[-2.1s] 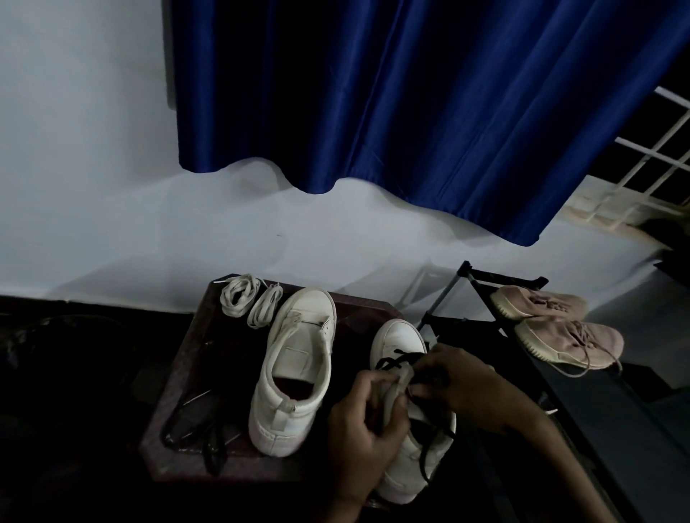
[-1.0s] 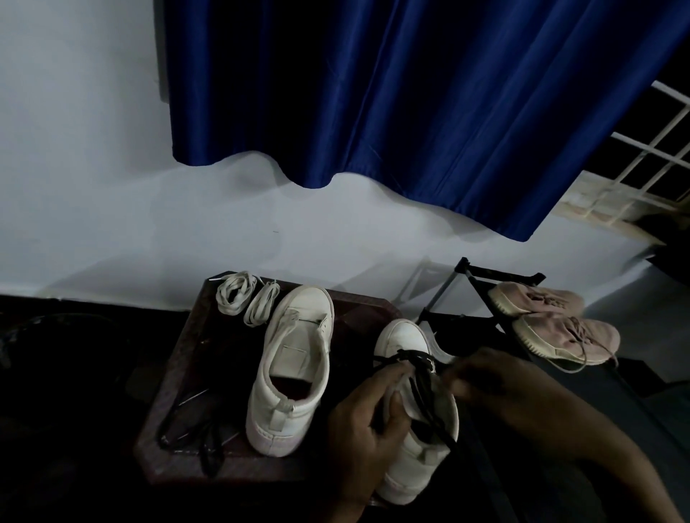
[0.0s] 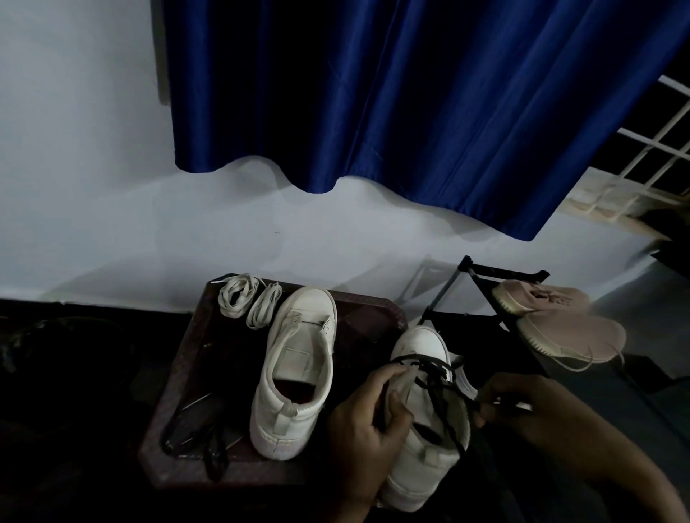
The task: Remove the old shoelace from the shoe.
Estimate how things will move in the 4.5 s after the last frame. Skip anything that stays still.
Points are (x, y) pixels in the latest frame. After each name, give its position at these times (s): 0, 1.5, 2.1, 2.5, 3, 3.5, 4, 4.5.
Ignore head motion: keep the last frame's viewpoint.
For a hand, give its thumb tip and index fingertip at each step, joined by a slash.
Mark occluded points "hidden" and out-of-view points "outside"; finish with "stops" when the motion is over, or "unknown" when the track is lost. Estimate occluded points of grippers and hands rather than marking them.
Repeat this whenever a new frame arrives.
black shoelace: (440, 383) (415, 360) (420, 341) (436, 361) (355, 346) (410, 359) (406, 358) (427, 322)
left hand: (397, 399)/(406, 368) (400, 393)/(405, 359) (402, 394)/(406, 360) (402, 393)/(407, 361) (409, 392)/(415, 363) (408, 394)/(411, 357) stops
right hand: (487, 416)/(486, 433) (416, 319)/(415, 314) (429, 262)/(436, 257) (471, 312)/(460, 300) (354, 91)/(333, 48) (425, 353)/(415, 347) (421, 354)/(415, 352) (466, 224)/(473, 263)

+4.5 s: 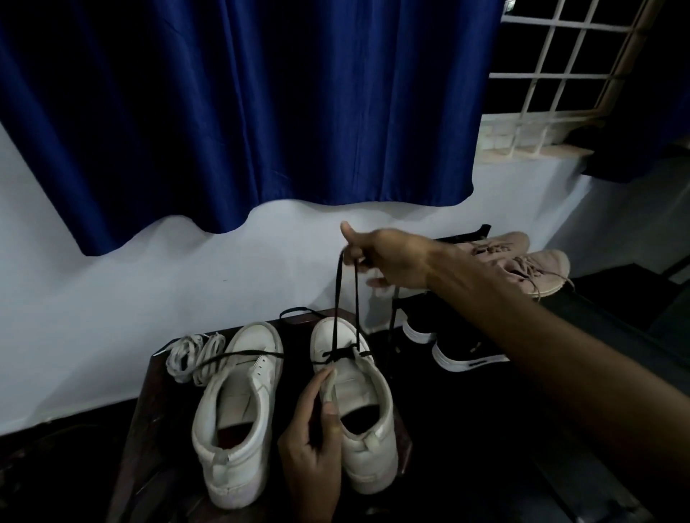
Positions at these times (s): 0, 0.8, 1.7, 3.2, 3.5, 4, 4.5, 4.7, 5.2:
white sneaker: (356, 405) (359, 406) (358, 390) (352, 406) stops
black shoelace: (337, 324) (313, 317) (363, 340) (364, 356) (364, 352) (358, 354) (330, 342) (354, 354) (330, 345)
left hand: (330, 403)/(333, 370) (333, 398)/(335, 368) (360, 345)/(348, 347) (355, 357)/(357, 346) (347, 341)/(341, 340) (352, 349)/(351, 339) (266, 302)/(266, 310) (344, 338)/(341, 319) (294, 314)/(286, 317)
right hand: (343, 221)/(358, 255) (254, 290)/(272, 302) (372, 364)/(376, 360) (371, 382)/(372, 390) (372, 378)/(375, 389) (372, 386)/(375, 388) (374, 387)/(377, 388) (371, 381)/(378, 385) (374, 387)/(380, 380)

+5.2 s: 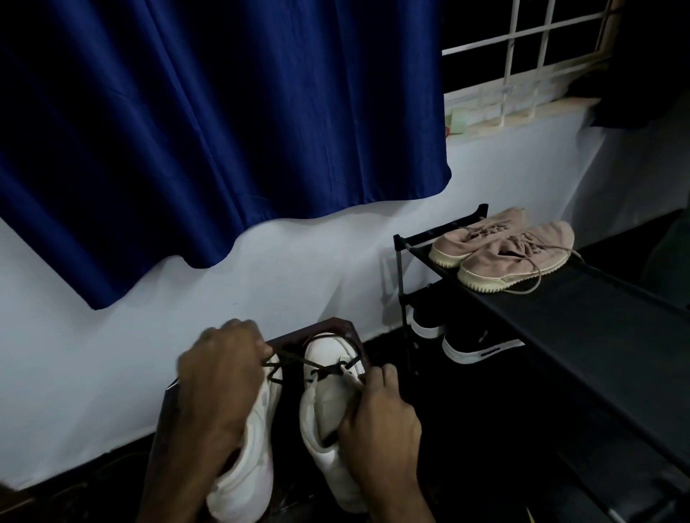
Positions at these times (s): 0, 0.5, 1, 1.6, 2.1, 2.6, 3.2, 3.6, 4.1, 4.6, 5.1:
white sneaker: (332, 421) (332, 427) (332, 427) (314, 431) (312, 430) (313, 432) stops
black shoelace: (307, 364) (317, 375) (310, 375) (301, 379) (310, 379) (308, 377) (307, 378) (304, 382) (310, 378) stops
left hand: (267, 340)/(260, 344) (297, 376)/(284, 369) (308, 401)/(306, 400) (300, 409)/(299, 401) (306, 409)/(304, 403) (302, 408)/(304, 399) (301, 407)/(302, 398) (299, 408)/(301, 395) stops
right hand: (356, 400)/(362, 392) (345, 390)/(354, 381) (323, 395)/(326, 385) (308, 384)/(323, 385) (324, 366)/(333, 380) (322, 396)/(317, 383) (321, 398)/(317, 386) (327, 369)/(328, 378) (316, 379)/(324, 376) (312, 375)/(319, 382) (312, 374)/(315, 372)

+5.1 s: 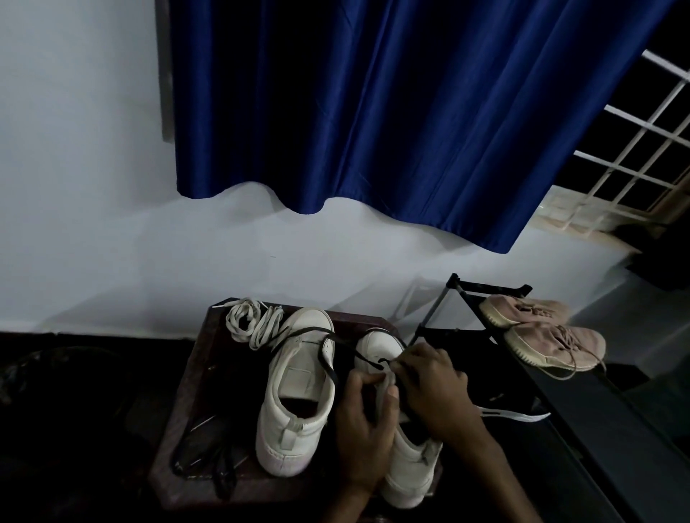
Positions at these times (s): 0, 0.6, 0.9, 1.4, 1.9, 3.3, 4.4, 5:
black shoelace: (383, 363) (412, 371) (390, 364) (413, 369) (392, 365) (411, 369) (391, 368) (410, 373)
left hand: (396, 387)/(390, 383) (399, 388)/(392, 384) (400, 388)/(391, 385) (401, 388)/(397, 374) (403, 388)/(387, 394) (401, 390)/(391, 398) (410, 407)/(396, 401) (409, 407)/(394, 404)
right hand: (392, 363)/(388, 362) (442, 353)/(432, 364) (401, 361)/(400, 366) (448, 353)/(444, 364) (402, 373)/(395, 361) (447, 355)/(436, 361) (398, 372)/(398, 383) (406, 371)/(405, 375)

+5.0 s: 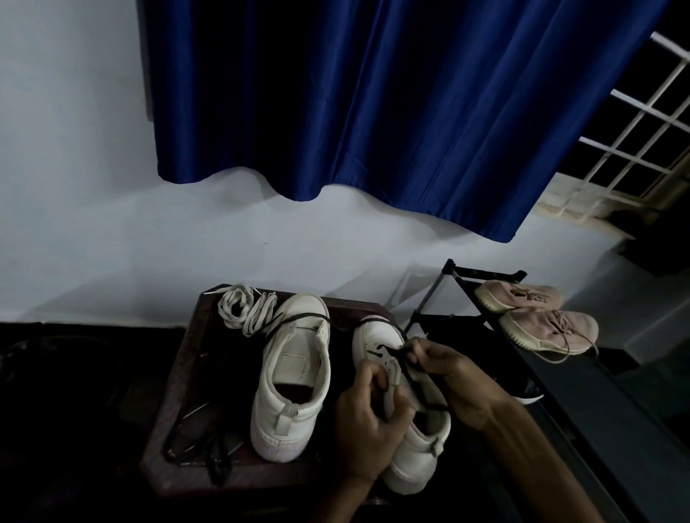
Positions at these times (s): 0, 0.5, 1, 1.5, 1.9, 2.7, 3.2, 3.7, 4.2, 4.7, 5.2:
white sneaker: (410, 404) (411, 402) (414, 405) (414, 407) (409, 410) (415, 411) (409, 399) (412, 402) (406, 408) (400, 396) (396, 404)
black shoelace: (405, 358) (414, 362) (377, 294) (342, 331) (342, 331) (339, 326) (376, 341) (404, 350) (385, 352) (381, 333) (388, 348)
left hand: (406, 391)/(391, 388) (398, 386)/(386, 392) (404, 386)/(392, 399) (402, 385)/(389, 392) (406, 391)/(390, 394) (413, 340)/(414, 335) (379, 327)/(379, 313) (425, 339)/(414, 332) (410, 355)/(404, 341) (398, 307)/(401, 313) (407, 347)/(410, 341)
right hand: (403, 355)/(401, 359) (478, 328)/(489, 346) outside/(468, 17) (350, 279)/(342, 270) (417, 367)/(419, 375) (437, 366)/(441, 367) (418, 380)/(433, 376) (437, 370)/(440, 362) (418, 383)/(414, 375) (434, 375)/(422, 361) (410, 353)/(411, 360)

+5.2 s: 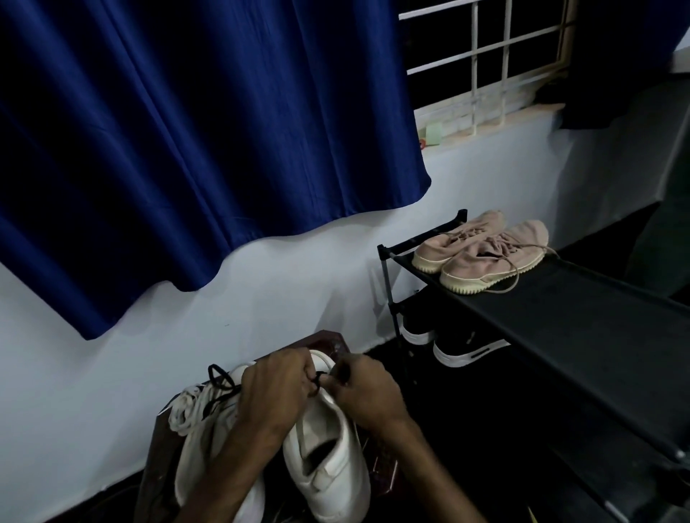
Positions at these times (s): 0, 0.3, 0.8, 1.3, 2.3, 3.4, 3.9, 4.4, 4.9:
white sneaker: (325, 436) (326, 440) (324, 433) (320, 428) (316, 430) (310, 437) (304, 440) stops
black shoelace: (319, 377) (321, 369) (309, 366) (284, 364) (258, 371) (312, 378) (291, 379) (301, 381) (242, 393)
left hand: (317, 374)/(312, 369) (314, 369)/(315, 371) (301, 362)/(301, 370) (226, 334)/(234, 329) (193, 331)/(212, 328) (304, 371)/(310, 358) (259, 388)/(257, 377) (295, 373)/(289, 368) (241, 409)/(221, 416)
right hand: (320, 379)/(334, 382) (327, 371)/(322, 377) (297, 387)/(323, 376) (336, 376)/(361, 367) (323, 399)/(317, 396) (322, 405)/(317, 393) (320, 399)/(316, 388) (316, 387)/(314, 390) (316, 376)/(318, 365)

